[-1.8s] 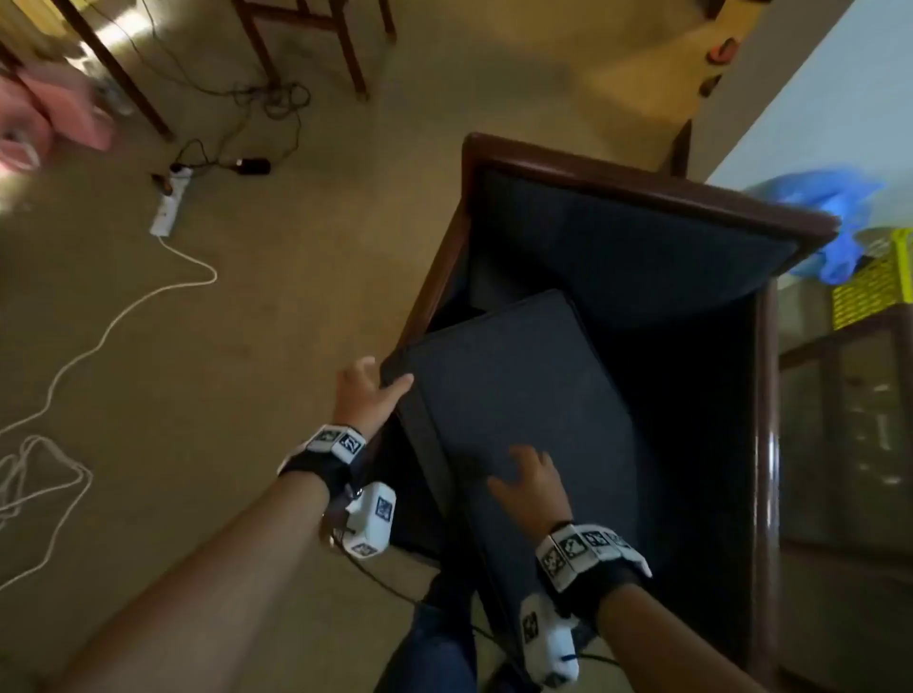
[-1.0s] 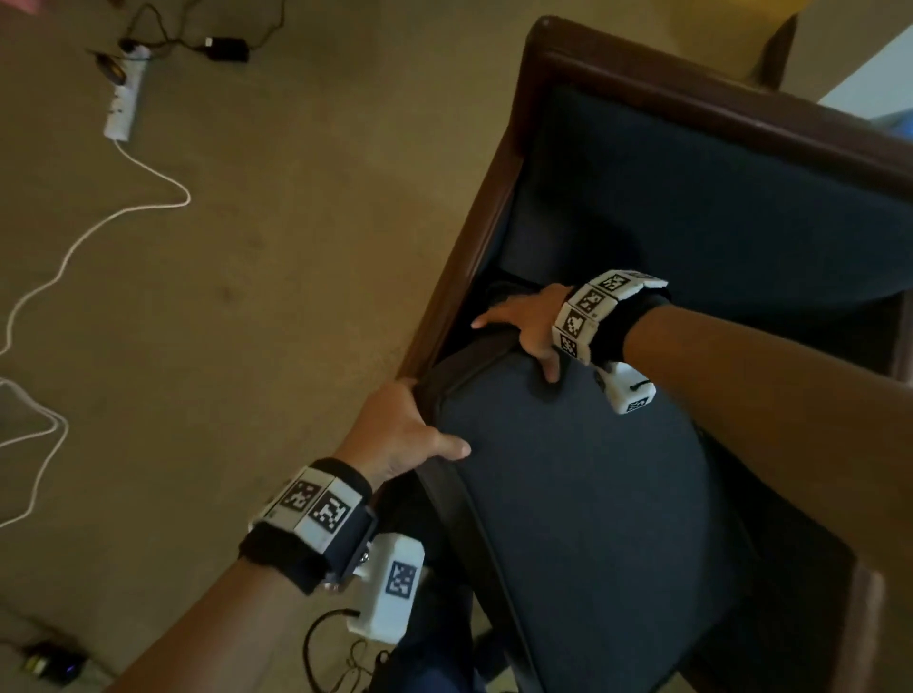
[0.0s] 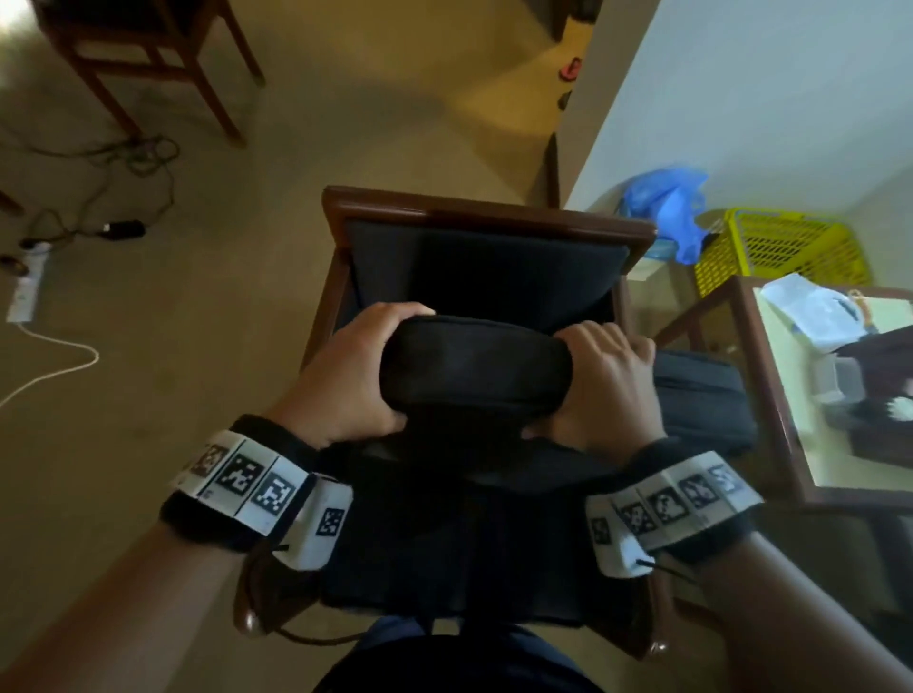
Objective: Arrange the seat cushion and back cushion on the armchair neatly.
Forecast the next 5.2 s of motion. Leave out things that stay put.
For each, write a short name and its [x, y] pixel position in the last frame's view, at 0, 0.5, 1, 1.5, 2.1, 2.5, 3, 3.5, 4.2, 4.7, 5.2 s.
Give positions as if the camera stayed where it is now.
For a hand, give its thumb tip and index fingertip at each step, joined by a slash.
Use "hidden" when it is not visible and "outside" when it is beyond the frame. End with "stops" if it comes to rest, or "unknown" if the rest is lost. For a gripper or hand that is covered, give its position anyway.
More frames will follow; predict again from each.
dark grey back cushion: [506, 400] [517, 422] [413, 354] [508, 317] [478, 294] [482, 304] [494, 412] [480, 373] [521, 337] [496, 314] [488, 390]
left hand: [413, 418]/[429, 312] [374, 448]/[376, 334] [354, 418]/[305, 314] [379, 355]/[342, 286] [367, 265]/[324, 236] [359, 280]/[329, 269] [359, 404]/[362, 424] [347, 343]/[353, 354] [389, 237]/[370, 236] [494, 227]/[478, 239] [387, 447]/[391, 318]
right hand: [523, 440]/[555, 356] [613, 494]/[640, 382] [478, 357]/[500, 259] [394, 321]/[390, 260] [583, 279]/[627, 251] [612, 257]/[633, 270] [641, 387]/[628, 406] [620, 352]/[610, 367] [696, 342]/[681, 368] [498, 373]/[528, 257] [530, 413]/[526, 351]

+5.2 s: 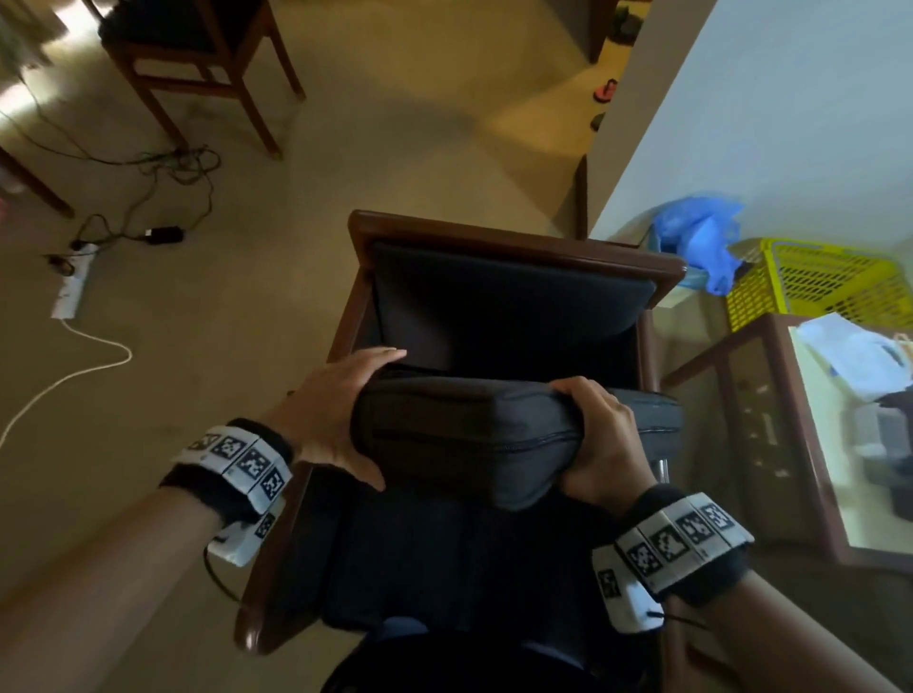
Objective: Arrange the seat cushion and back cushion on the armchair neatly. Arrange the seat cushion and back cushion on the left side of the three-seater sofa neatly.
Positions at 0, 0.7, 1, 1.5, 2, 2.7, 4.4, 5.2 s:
dark grey back cushion: [499, 436] [528, 382] [482, 406] [557, 402] [606, 441] [516, 331] [494, 320] hidden
left hand: [392, 490]/[405, 353] [496, 407]/[526, 301] [482, 451]/[473, 349] [479, 431]/[435, 345] [480, 481]/[489, 384] [499, 352]/[518, 297] unknown
right hand: [542, 463]/[540, 398] [661, 432]/[699, 311] [568, 385]/[591, 367] [687, 396]/[698, 377] [692, 412]/[675, 387] [724, 326]/[668, 338] unknown

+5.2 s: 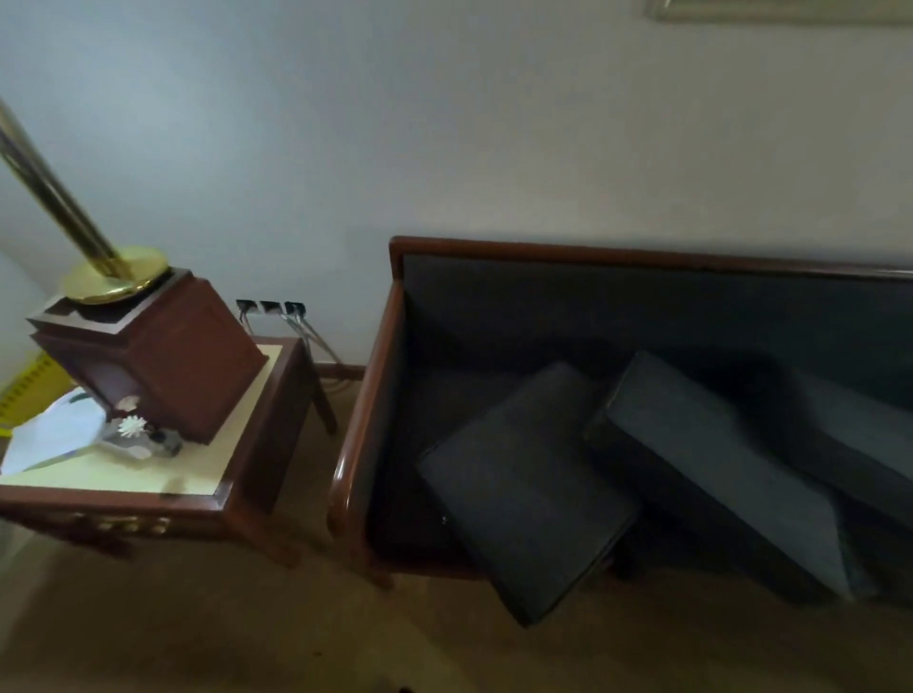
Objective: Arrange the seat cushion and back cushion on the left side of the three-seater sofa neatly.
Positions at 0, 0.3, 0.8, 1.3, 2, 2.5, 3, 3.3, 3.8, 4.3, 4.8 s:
dark grey back cushion: [528, 489] [528, 489] [528, 489] [526, 495] [510, 413] [494, 386] [498, 391] [502, 383] [516, 335] [552, 321] [535, 316]

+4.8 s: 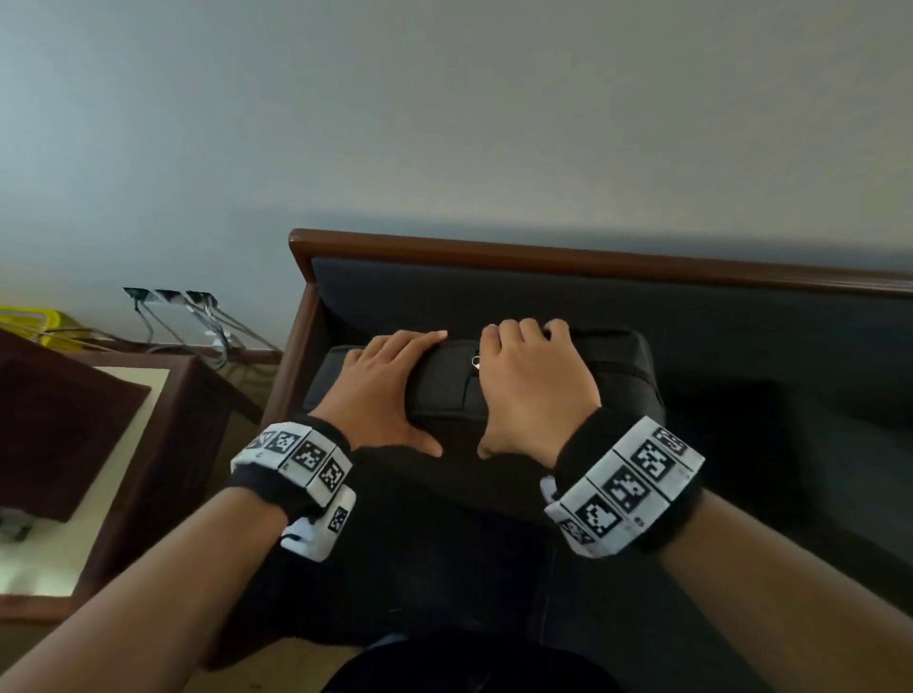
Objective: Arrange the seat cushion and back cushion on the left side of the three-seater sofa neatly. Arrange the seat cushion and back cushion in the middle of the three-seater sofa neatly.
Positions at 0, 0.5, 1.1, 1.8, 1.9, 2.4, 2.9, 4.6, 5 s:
dark grey back cushion: [471, 400] [530, 406] [457, 402] [516, 402] [513, 416] [446, 434] [450, 378] [441, 334] [441, 334]
left hand: [440, 448]/[443, 331] [408, 437]/[390, 335] [599, 402]/[586, 315] [412, 427]/[415, 359] [404, 433]/[412, 373] [340, 410]/[355, 355] [339, 352]/[345, 293] unknown
right hand: [477, 444]/[490, 331] [584, 430]/[586, 341] [586, 411]/[616, 327] [597, 430]/[599, 368] [593, 441]/[595, 392] [538, 457]/[539, 429] [508, 379]/[516, 317] unknown

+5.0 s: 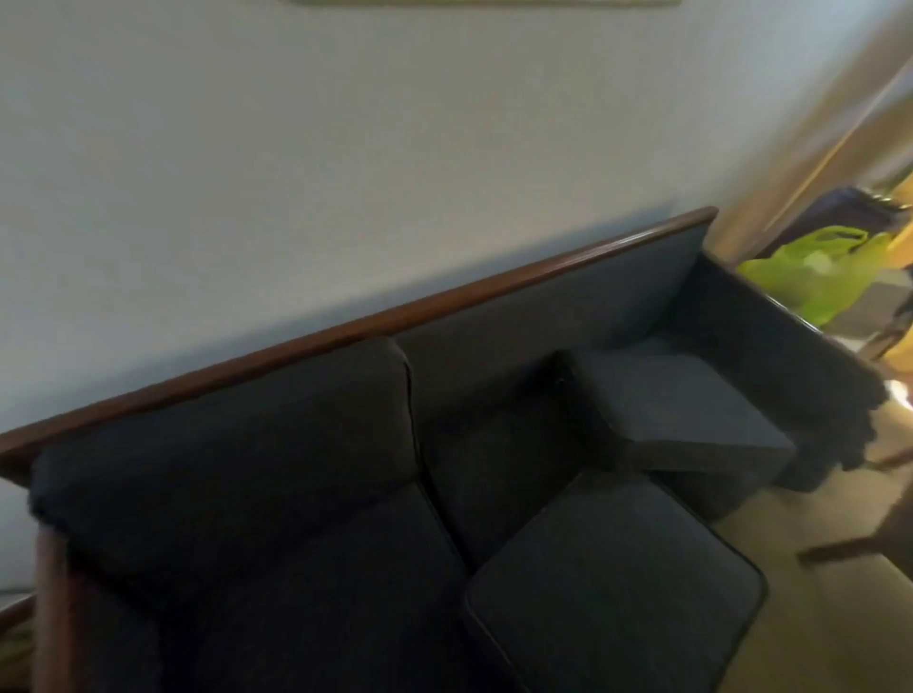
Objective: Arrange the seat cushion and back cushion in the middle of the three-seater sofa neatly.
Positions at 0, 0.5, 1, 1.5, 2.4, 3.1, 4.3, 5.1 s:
dark grey back cushion: [616, 593] [616, 593] [618, 609] [620, 612] [687, 547] [641, 492] [652, 459] [571, 468]

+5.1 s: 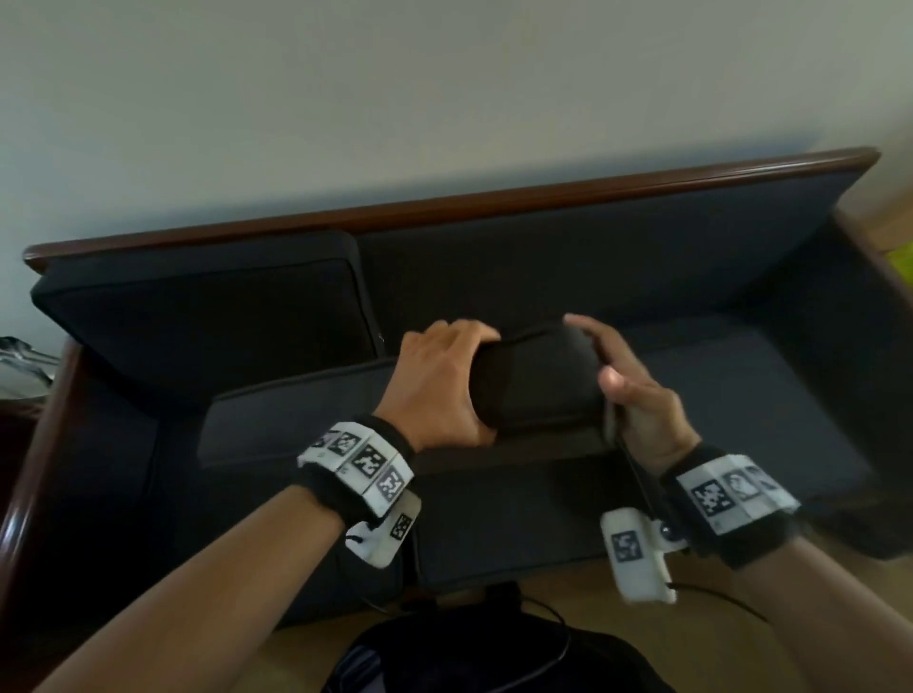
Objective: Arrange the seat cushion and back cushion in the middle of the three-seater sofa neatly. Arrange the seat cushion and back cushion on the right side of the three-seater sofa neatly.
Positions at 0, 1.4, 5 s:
dark grey back cushion: [428, 400] [440, 469] [540, 283]
left hand: [496, 431]/[490, 342] [290, 434]/[296, 453] [622, 503]/[606, 496]
right hand: [573, 381]/[561, 328] [584, 424]/[591, 446] outside

